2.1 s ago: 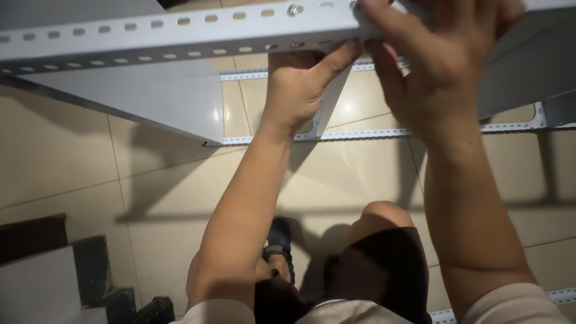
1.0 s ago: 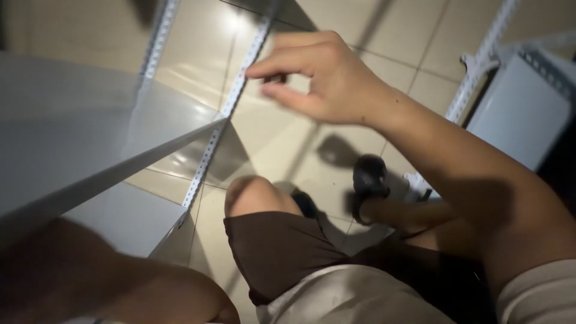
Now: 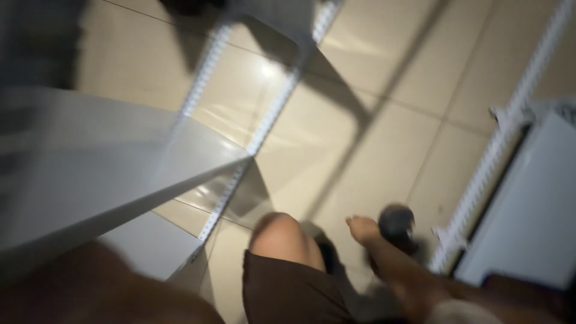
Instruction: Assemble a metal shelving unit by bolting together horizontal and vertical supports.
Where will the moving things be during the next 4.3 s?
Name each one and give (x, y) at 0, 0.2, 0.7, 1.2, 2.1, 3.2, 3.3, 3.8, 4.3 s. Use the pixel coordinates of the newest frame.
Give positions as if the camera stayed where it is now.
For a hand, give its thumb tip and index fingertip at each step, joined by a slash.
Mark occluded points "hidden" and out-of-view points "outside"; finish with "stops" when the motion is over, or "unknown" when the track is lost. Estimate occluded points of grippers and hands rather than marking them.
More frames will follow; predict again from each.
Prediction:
small metal nut: (325, 235) (302, 240) (128, 276) outside hidden hidden hidden hidden hidden
left hand: (72, 230)/(57, 238) (60, 257)/(23, 269) (74, 262)/(46, 247) outside (49, 209)/(40, 193) (34, 224)/(30, 211) (41, 228)/(32, 219) (14, 285)/(8, 278) outside/(164, 323)
right hand: (350, 221)/(351, 221) (329, 178)/(330, 178) (134, 277)/(133, 267) outside outside outside outside outside outside

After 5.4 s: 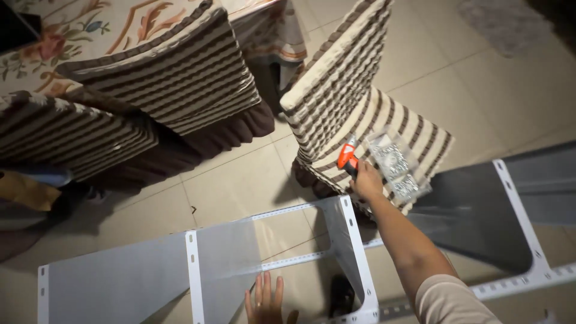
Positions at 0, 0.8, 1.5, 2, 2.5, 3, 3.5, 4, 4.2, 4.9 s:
orange cordless screwdriver: (347, 157) (375, 171) outside outside outside outside outside stops
left hand: (296, 308)/(278, 276) (295, 300)/(285, 270) (282, 323)/(283, 299) outside/(275, 316) (207, 290)/(215, 292) (213, 309)/(224, 304) (213, 294)/(225, 285) (217, 293)/(223, 290) (221, 293)/(220, 295) (223, 292)/(221, 294)
right hand: (350, 182)/(360, 161) (376, 193)/(369, 183) outside outside outside outside outside outside outside outside

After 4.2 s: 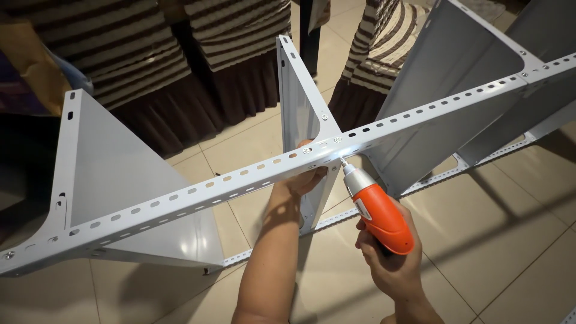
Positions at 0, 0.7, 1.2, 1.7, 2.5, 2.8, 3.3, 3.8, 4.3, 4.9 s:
orange cordless screwdriver: (378, 213) (375, 216) (374, 219) (369, 220) (368, 219) (383, 229) (372, 218) (369, 219) (368, 221) (357, 226)
metal screwdriver bit: (342, 159) (341, 161) (342, 162) (340, 163) (347, 170) (348, 174) (342, 173) stops
left hand: (325, 149)/(326, 153) (327, 149)/(326, 152) (327, 148)/(325, 153) (324, 147)/(324, 152) (328, 156)/(332, 162) (329, 164)/(331, 164) stops
right hand: (363, 243)/(379, 201) (358, 238)/(375, 201) (357, 239)/(376, 201) (355, 238)/(375, 201) (397, 231)/(380, 200) (388, 251)/(389, 205) (362, 236)/(373, 199) (358, 235)/(371, 200) stops

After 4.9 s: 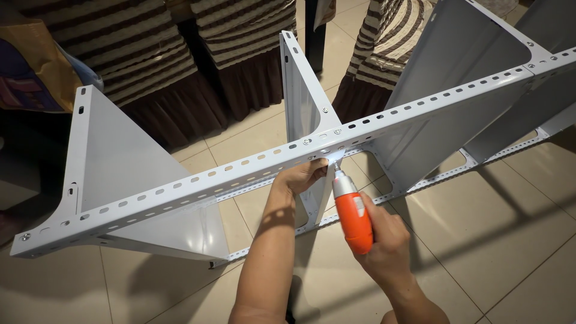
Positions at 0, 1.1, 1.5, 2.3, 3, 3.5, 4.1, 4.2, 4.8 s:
orange cordless screwdriver: (353, 217) (382, 203) (383, 201) (382, 99) (422, 214) (460, 290) (449, 319) (448, 318) (402, 272)
metal screwdriver bit: (337, 166) (346, 149) (340, 147) hidden hidden outside outside outside outside
left hand: (328, 160)/(331, 160) (322, 136)/(333, 129) (324, 135)/(334, 130) (324, 142)/(331, 145) (329, 234)/(325, 237) (448, 270)/(442, 288) outside outside (414, 280)/(405, 280)
right hand: (351, 225)/(363, 192) (366, 220)/(383, 185) (370, 216)/(389, 178) (389, 123)/(386, 115) (423, 227)/(412, 209) (451, 297)/(458, 283) outside outside outside

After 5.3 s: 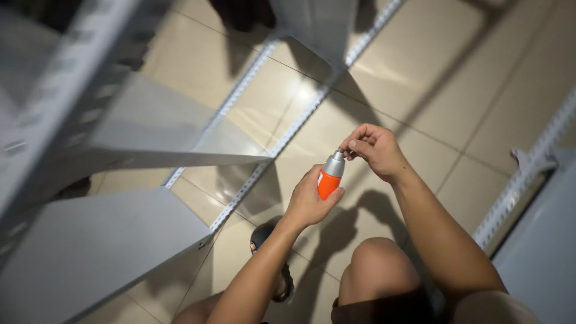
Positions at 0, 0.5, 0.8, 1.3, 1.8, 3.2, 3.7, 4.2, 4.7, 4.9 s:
orange cordless screwdriver: (329, 180) (265, 201) (226, 211) (212, 223) (198, 227) outside outside outside outside outside
metal screwdriver bit: (343, 149) (282, 156) (244, 162) (230, 168) (210, 151) hidden hidden hidden hidden hidden
left hand: (342, 192)/(330, 170) (282, 214)/(265, 180) (241, 230)/(225, 193) (225, 250)/(220, 208) (201, 251)/(218, 197) (141, 148)/(151, 131) (156, 149)/(166, 139) (157, 152)/(166, 146) (153, 162)/(164, 158) (151, 164)/(162, 157)
right hand: (353, 143)/(353, 142) (289, 153)/(291, 153) (256, 146)/(256, 145) (235, 157)/(239, 155) (236, 177)/(228, 147) outside outside outside outside outside

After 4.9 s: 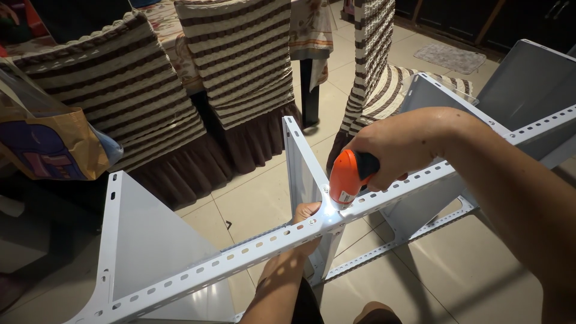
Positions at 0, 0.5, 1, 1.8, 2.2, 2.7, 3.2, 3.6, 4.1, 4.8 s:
orange cordless screwdriver: (347, 175) (349, 189) (360, 177) (365, 160) (340, 156) (317, 157) (364, 238) (387, 279) (338, 286) (354, 294)
left hand: (331, 215)/(333, 215) (332, 215)/(338, 211) (338, 216)/(340, 212) (304, 223)/(308, 219) (251, 228)/(255, 225) (234, 258)/(238, 252) (243, 305)/(245, 305) (264, 296)/(265, 299) (305, 261)/(305, 262) (331, 266)/(333, 263)
right hand: (371, 193)/(349, 184) (382, 195)/(344, 188) (393, 184)/(350, 176) (385, 175)/(372, 159) (357, 181)/(341, 163) (336, 179)/(325, 158) unknown

